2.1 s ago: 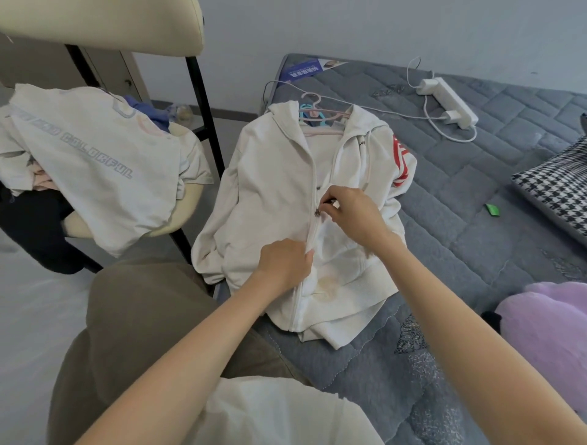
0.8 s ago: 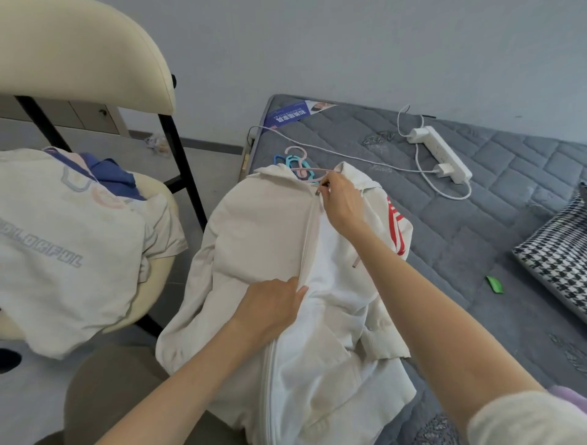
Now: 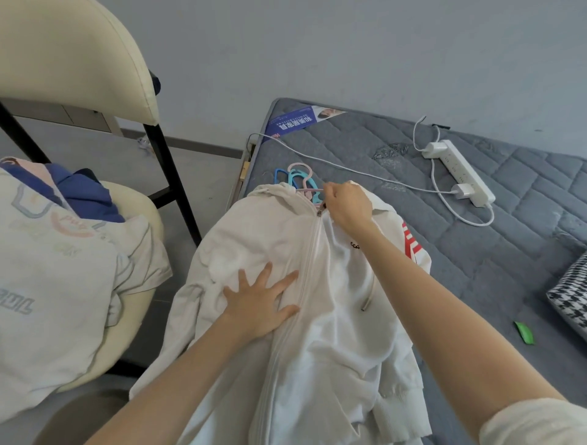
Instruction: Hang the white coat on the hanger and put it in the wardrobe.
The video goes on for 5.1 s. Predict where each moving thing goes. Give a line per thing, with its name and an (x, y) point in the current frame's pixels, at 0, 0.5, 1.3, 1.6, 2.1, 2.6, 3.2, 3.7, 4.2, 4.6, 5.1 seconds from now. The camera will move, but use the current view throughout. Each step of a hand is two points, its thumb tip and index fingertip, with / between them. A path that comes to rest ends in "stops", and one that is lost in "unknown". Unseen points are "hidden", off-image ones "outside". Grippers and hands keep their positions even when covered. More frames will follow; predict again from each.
white zip hoodie with red stripes: (303, 307) (305, 299) (270, 290) hidden hidden hidden hidden hidden hidden hidden hidden
pale pink plastic hanger: (305, 186) (307, 174) outside hidden hidden hidden hidden hidden hidden hidden hidden
left hand: (299, 303)/(295, 269) (300, 311)/(298, 268) (51, 73)/outside unknown
right hand: (330, 185)/(330, 204) (317, 180)/(320, 178) outside unknown

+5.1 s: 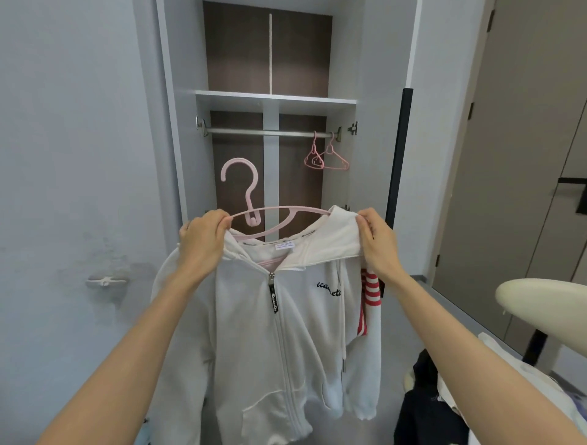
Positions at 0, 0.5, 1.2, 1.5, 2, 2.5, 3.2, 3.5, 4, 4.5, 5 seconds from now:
white zip hoodie with red stripes: (278, 326) (289, 346) (306, 353) (309, 341) (316, 293) (310, 204) (299, 238) (300, 227) (294, 218) (301, 228) (308, 223)
pale pink plastic hanger: (254, 214) (270, 223) (314, 223) (320, 222) (324, 184) (311, 100) (309, 143) (299, 139) (292, 136) (293, 146) (297, 152)
left hand: (223, 215)/(228, 225) (238, 223)/(244, 229) (284, 227)/(271, 226) (285, 217)/(282, 217) (287, 173)/(289, 175) (282, 80)/(284, 81) (292, 123)/(291, 125) (281, 136)/(267, 132) (277, 158)/(280, 165) (277, 170)/(278, 178) (275, 154)/(277, 156)
right hand: (360, 217)/(353, 225) (348, 200)/(336, 197) (330, 218)/(342, 224) (335, 216)/(346, 222) (332, 172)/(339, 182) (318, 74)/(324, 85) (307, 121)/(308, 133) (302, 121)/(298, 132) (294, 122)/(289, 129) (290, 132)/(288, 139) (293, 142)/(293, 145)

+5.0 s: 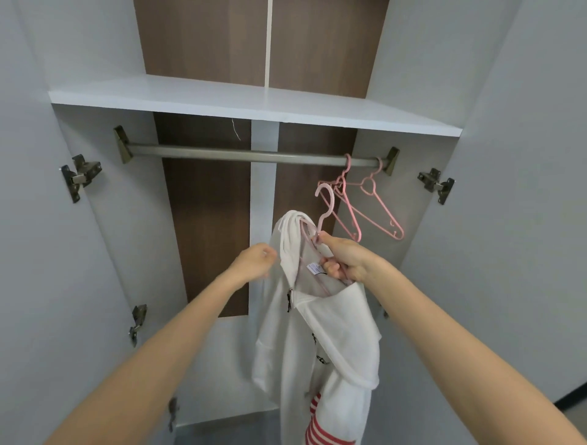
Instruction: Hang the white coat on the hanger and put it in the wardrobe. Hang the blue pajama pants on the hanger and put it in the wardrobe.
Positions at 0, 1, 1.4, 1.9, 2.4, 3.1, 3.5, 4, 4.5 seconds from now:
white zip hoodie with red stripes: (321, 335) (302, 279) (299, 282) (301, 277) stops
pale pink plastic hanger: (318, 234) (310, 178) stops
coral pink plastic hanger: (341, 199) (341, 199) (341, 199) (342, 198) (345, 199) (358, 196) (366, 218) (387, 318) outside
left hand: (271, 252)/(275, 259) (290, 181)/(291, 176) (290, 179)/(291, 173) (305, 187)/(308, 181) (331, 205)/(327, 193) (316, 210)/(314, 196) (308, 227)/(305, 210) (335, 316)/(324, 283) outside
right hand: (316, 236)/(313, 243) (308, 177)/(304, 185) (307, 182)/(302, 191) (343, 193)/(346, 186) (349, 197)/(347, 197) (366, 196)/(359, 195) (378, 220)/(374, 224) (411, 322)/(415, 338) outside

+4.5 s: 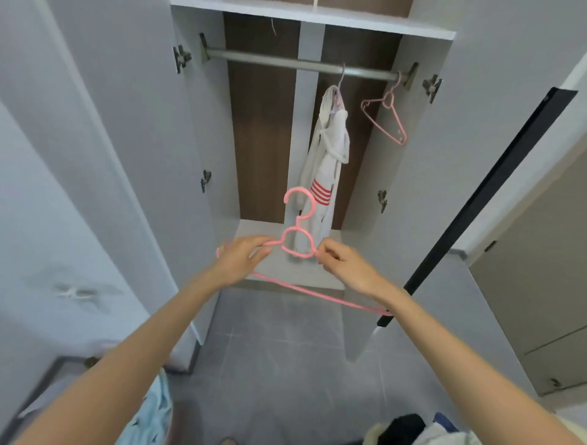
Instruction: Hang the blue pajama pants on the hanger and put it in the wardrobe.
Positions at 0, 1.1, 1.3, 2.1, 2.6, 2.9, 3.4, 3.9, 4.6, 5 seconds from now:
coral pink plastic hanger: (299, 261) (170, 411) (181, 413) (194, 421) (191, 418) (166, 422) outside outside outside outside
blue patterned pajama pants: (149, 415) (149, 415) (149, 415) (141, 424) (133, 430) (121, 441) outside outside outside outside
left hand: (269, 248)/(276, 240) outside/(62, 428) outside (122, 440)/(116, 435) (121, 425)/(119, 426) (99, 435)/(104, 433) outside outside outside outside
right hand: (316, 253)/(322, 264) (164, 398)/(162, 390) (177, 404)/(170, 398) (191, 414)/(188, 407) (188, 411)/(184, 406) (156, 429)/(161, 408) outside outside outside outside

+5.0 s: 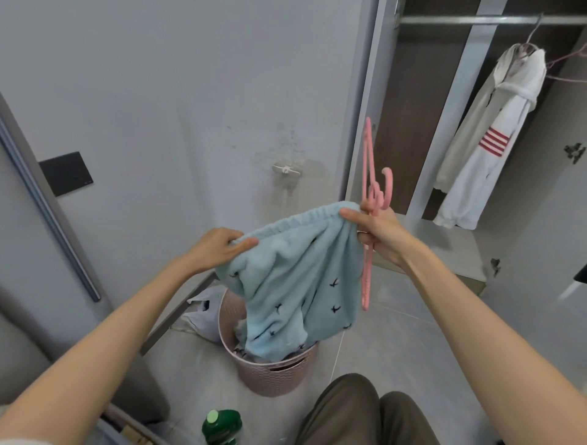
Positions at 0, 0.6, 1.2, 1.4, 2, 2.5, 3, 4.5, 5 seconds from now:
coral pink plastic hanger: (371, 206) (356, 249) (331, 255) (335, 254) (315, 223) (299, 236) (297, 249) (282, 209) (279, 210)
blue patterned pajama pants: (293, 280) (290, 294) (281, 311) (283, 314) (273, 303) (268, 304) (289, 303) (278, 288) (278, 288)
left hand: (256, 239)/(232, 254) (268, 189)/(247, 205) (292, 218)/(271, 231) (291, 228)/(281, 228) (268, 213)/(270, 216) (253, 222)/(256, 224) (256, 237)/(253, 236) (236, 214)/(242, 222) (234, 218)/(240, 226)
right hand: (338, 212)/(342, 201) (351, 223)/(339, 244) (320, 228)/(322, 256) (326, 227)/(323, 255) (291, 286)/(295, 274) (323, 339)/(331, 325) (361, 282)/(365, 278) (357, 255)/(344, 240) (358, 229)/(348, 222)

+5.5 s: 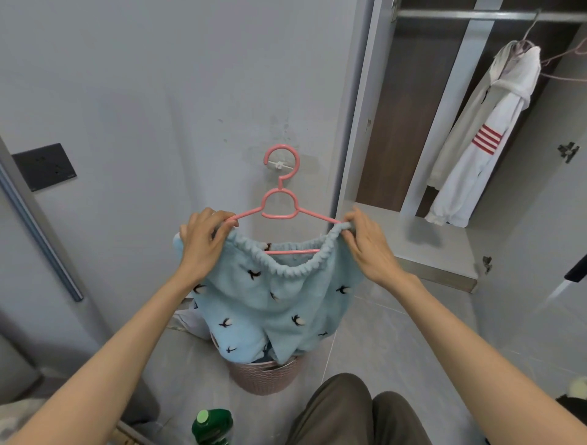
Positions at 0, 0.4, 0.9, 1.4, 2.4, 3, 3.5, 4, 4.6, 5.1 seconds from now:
coral pink plastic hanger: (280, 215) (276, 207) (287, 168) outside outside outside outside outside outside outside
blue patterned pajama pants: (271, 294) (271, 292) (289, 250) (301, 94) outside (572, 40) outside outside outside outside
left hand: (229, 219)/(237, 226) (229, 210)/(235, 219) (244, 171)/(248, 180) (243, 0)/(249, 20) outside outside outside outside outside outside
right hand: (343, 228)/(341, 226) (349, 225)/(346, 219) (361, 177)/(360, 174) (387, 4)/(384, 1) outside outside outside outside outside outside

